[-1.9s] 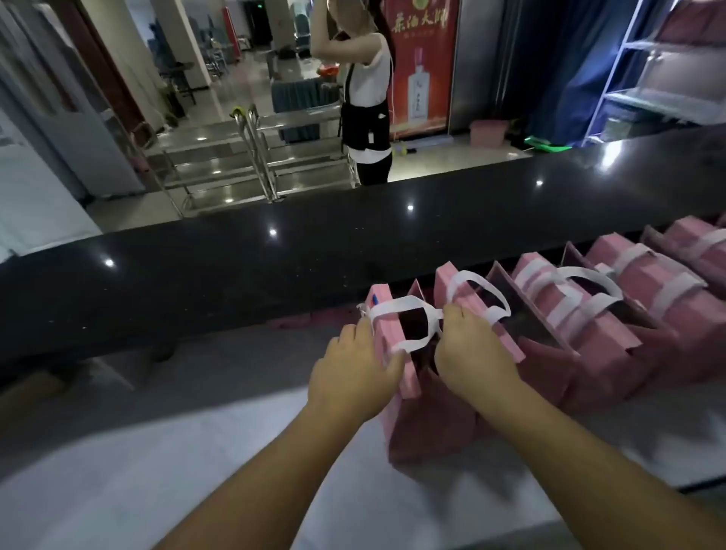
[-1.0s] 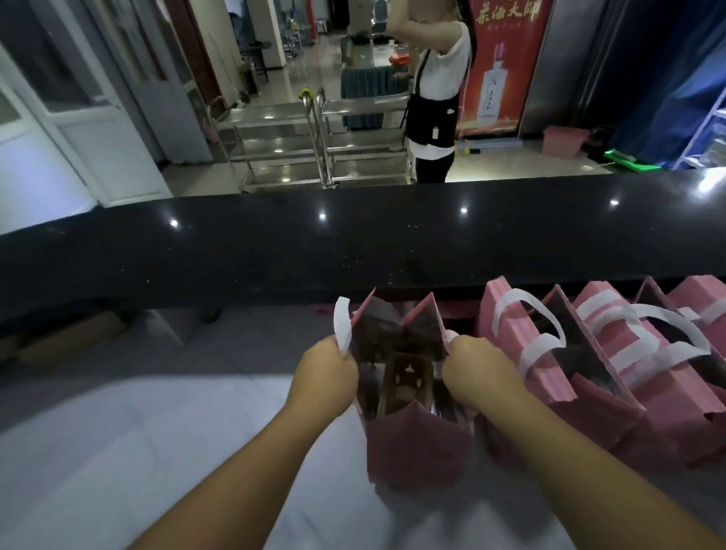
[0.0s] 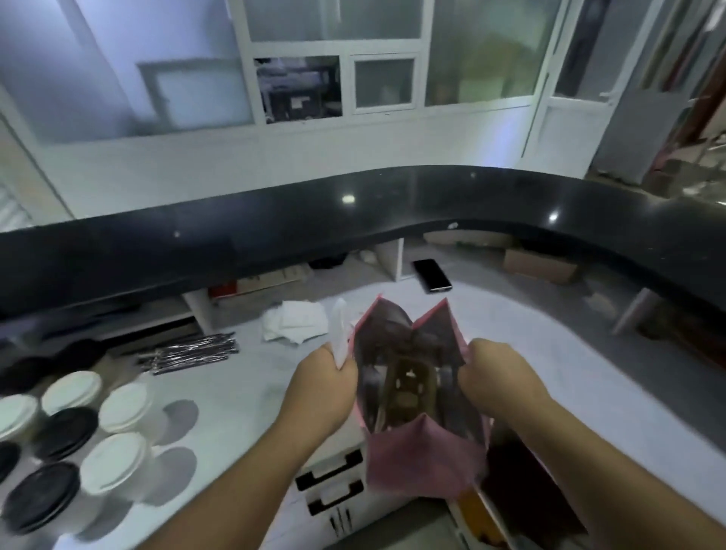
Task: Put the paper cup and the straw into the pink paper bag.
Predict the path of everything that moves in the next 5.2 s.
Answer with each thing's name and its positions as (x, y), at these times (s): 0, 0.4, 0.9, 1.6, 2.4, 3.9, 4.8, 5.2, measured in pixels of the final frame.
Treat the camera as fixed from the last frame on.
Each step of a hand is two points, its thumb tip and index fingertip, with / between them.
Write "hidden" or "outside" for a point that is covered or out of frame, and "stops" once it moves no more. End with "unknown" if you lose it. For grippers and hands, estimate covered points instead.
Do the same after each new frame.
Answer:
pink paper bag with white handles: (417, 408) (289, 408) (244, 381) (227, 376) (229, 377) (247, 372) (238, 376) (234, 376)
paper cup with white lid: (132, 412) (132, 412) (132, 412) (132, 412) (131, 360) (257, 351) (259, 361) (256, 359)
left hand: (348, 348)/(351, 368) (212, 363)/(220, 378) (166, 361)/(179, 372) (154, 395)/(163, 355) (141, 365)/(122, 337) (241, 359)/(243, 330) (247, 367)/(242, 343) (245, 367)/(245, 349)
right hand: (468, 367)/(471, 371) (336, 350)/(336, 356) (277, 332)/(280, 340) (249, 331)/(252, 335) (250, 333)/(258, 346) (270, 326)/(278, 343) (270, 328)/(276, 342) (264, 329)/(273, 342)

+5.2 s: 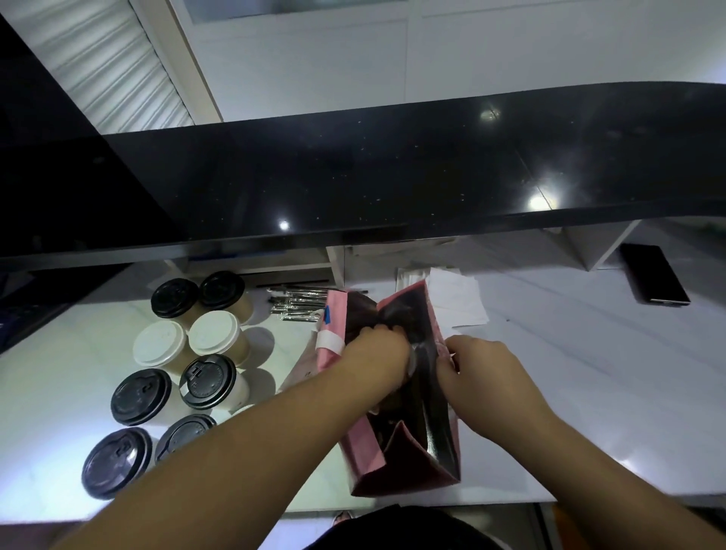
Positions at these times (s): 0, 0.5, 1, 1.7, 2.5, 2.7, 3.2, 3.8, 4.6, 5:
pink paper bag with white handles: (397, 408) (394, 400) (388, 402) (409, 423) (399, 402) (398, 400) (395, 399) (402, 404) (408, 388) (407, 378)
paper cup with white lid: (244, 409) (244, 409) (252, 428) (408, 351) (414, 422) (415, 429) (413, 436) (412, 413) stops
left hand: (398, 373)/(396, 342) (274, 379)/(281, 352) (268, 448)/(269, 385) (421, 384)/(421, 284) (393, 404)/(432, 379) (393, 411)/(426, 384) (389, 424)/(420, 402) (418, 330)/(423, 326) (306, 337)/(318, 327) (306, 322)/(319, 315)
right hand: (443, 349)/(455, 376) (434, 344)/(451, 380) (426, 344)/(443, 382) (448, 349)/(468, 387) (452, 354)/(463, 382) (456, 355)/(467, 383) (454, 361)/(466, 382) (452, 346)/(464, 378) (457, 340)/(472, 378) (459, 342)/(477, 380)

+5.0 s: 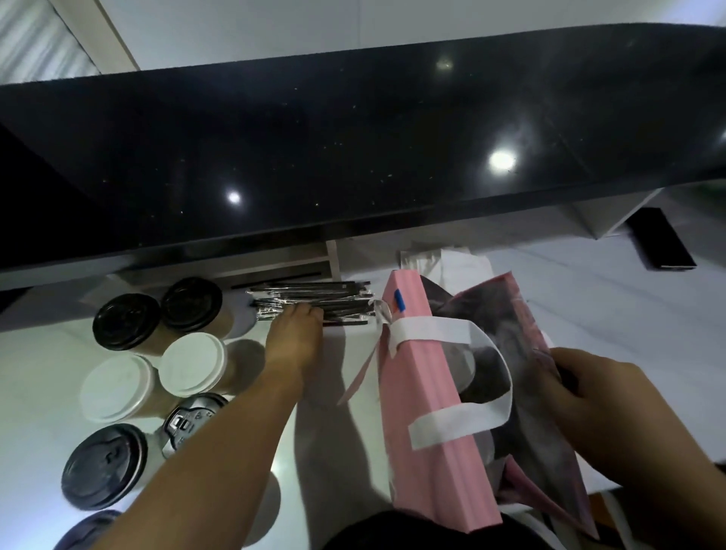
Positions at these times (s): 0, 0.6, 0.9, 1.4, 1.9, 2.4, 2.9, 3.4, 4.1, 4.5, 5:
pink paper bag with white handles: (471, 408) (469, 402) (473, 406) (473, 406) (491, 434) (494, 426) (489, 422) (494, 423) (512, 412) (489, 408) (486, 406)
wrapped black straws: (331, 322) (340, 333) (344, 339) (331, 333) (515, 317) (536, 385) hidden hidden hidden hidden hidden
left hand: (305, 328)/(316, 316) (312, 334)/(328, 326) (326, 341)/(337, 334) (330, 348)/(339, 338) (514, 339)/(525, 335) (517, 386)/(527, 383) (498, 468)/(430, 387) (492, 475)/(425, 400) (414, 413)/(432, 418) (417, 315)/(423, 310) (394, 330)/(412, 320)
right hand: (535, 361)/(564, 407) (534, 352)/(566, 397) (526, 357)/(553, 400) (526, 351)/(549, 393) (536, 359)/(563, 401) (542, 357)/(567, 394) (502, 334)/(490, 271) (501, 297)/(493, 306) (593, 308)/(573, 322) (577, 365)/(590, 400) (562, 302)/(545, 309)

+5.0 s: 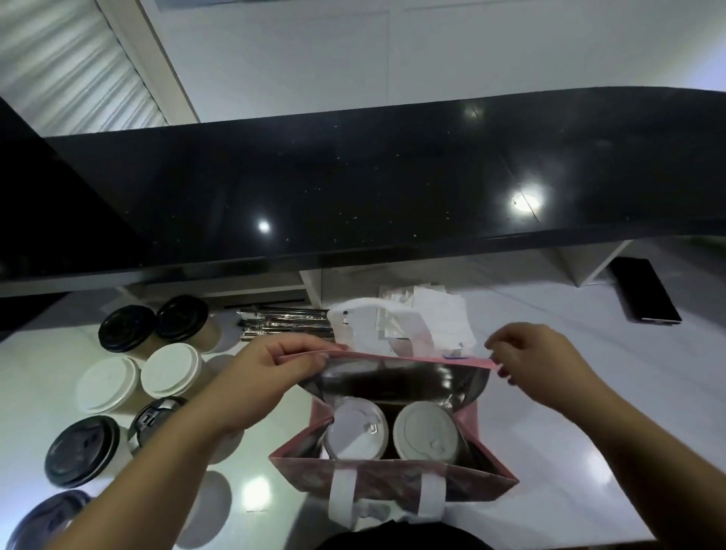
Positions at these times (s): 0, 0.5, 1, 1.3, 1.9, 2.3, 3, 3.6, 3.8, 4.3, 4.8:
pink paper bag with white handles: (395, 431) (389, 410) (389, 401) (388, 401) (386, 408) (390, 419) (379, 436) (381, 449) (382, 459) (392, 453) (394, 447)
white paper napkin: (444, 316) (434, 295) (434, 296) (435, 296) (450, 289) (492, 266) (357, 369) (380, 435) (397, 427) (397, 427) hidden
left hand: (322, 353)/(340, 345) (322, 339)/(340, 339) (329, 342)/(353, 346) (325, 342)/(349, 348) (327, 327)/(349, 333) (328, 326)/(354, 335) (325, 329)/(346, 341) (325, 352)/(338, 355) (321, 382)/(324, 348) (311, 472)/(327, 420) (309, 425)/(293, 390)
right hand: (498, 343)/(484, 348) (420, 327)/(420, 313) (418, 331)/(416, 320) (417, 336)/(416, 319) (465, 285)/(457, 291) (520, 254)/(512, 248) (386, 380)/(376, 377) (385, 420)/(365, 418) (461, 440)/(457, 441) (470, 464)/(448, 409) (472, 403)/(469, 388)

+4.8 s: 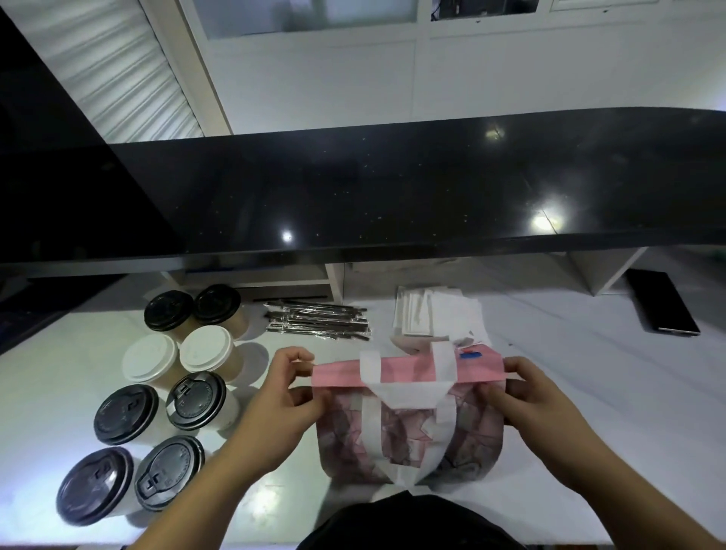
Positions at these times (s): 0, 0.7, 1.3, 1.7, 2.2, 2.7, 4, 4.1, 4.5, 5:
pink paper bag with white handles: (408, 420) (409, 421) (409, 417) (413, 416) (412, 417) (407, 422) (290, 153) (276, 147) (244, 135) (227, 147)
left hand: (331, 397)/(319, 363) (326, 399)/(335, 388) (376, 376)/(397, 343) (403, 367)/(415, 356) (347, 372)/(359, 363) (337, 372)/(350, 362) (251, 200)/(244, 159) (247, 188)/(235, 151) (218, 167)/(220, 150) (191, 173)/(199, 159)
right hand: (483, 385)/(481, 370) (475, 408)/(469, 373) (432, 389)/(429, 377) (454, 386)/(456, 376) (486, 396)/(477, 386) (470, 414)/(461, 361) (302, 58)/(322, 64) (285, 58)/(300, 58) (249, 58)/(244, 56) (224, 74)/(231, 63)

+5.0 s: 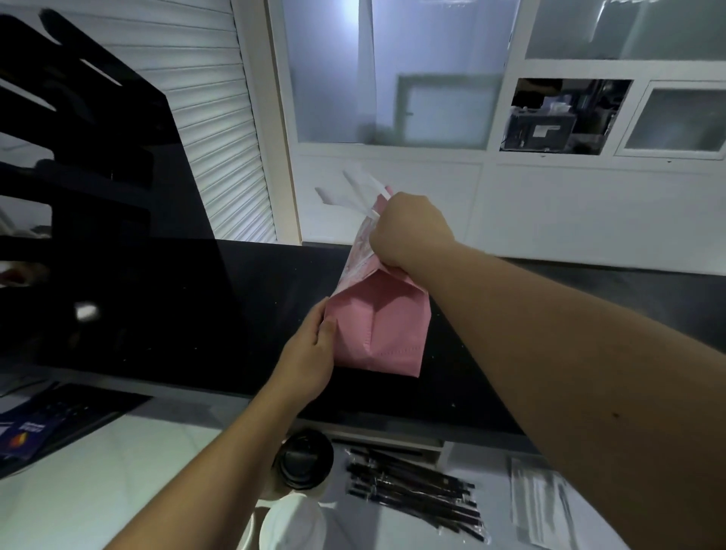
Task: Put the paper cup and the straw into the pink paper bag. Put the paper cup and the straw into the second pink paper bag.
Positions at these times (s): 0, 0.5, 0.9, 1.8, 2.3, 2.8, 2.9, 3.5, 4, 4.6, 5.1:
left hand: (328, 315)/(334, 297) (343, 329)/(335, 302) (509, 445)/(492, 395) unknown
right hand: (393, 227)/(396, 214) (393, 237)/(422, 242) (554, 421)/(580, 389) unknown

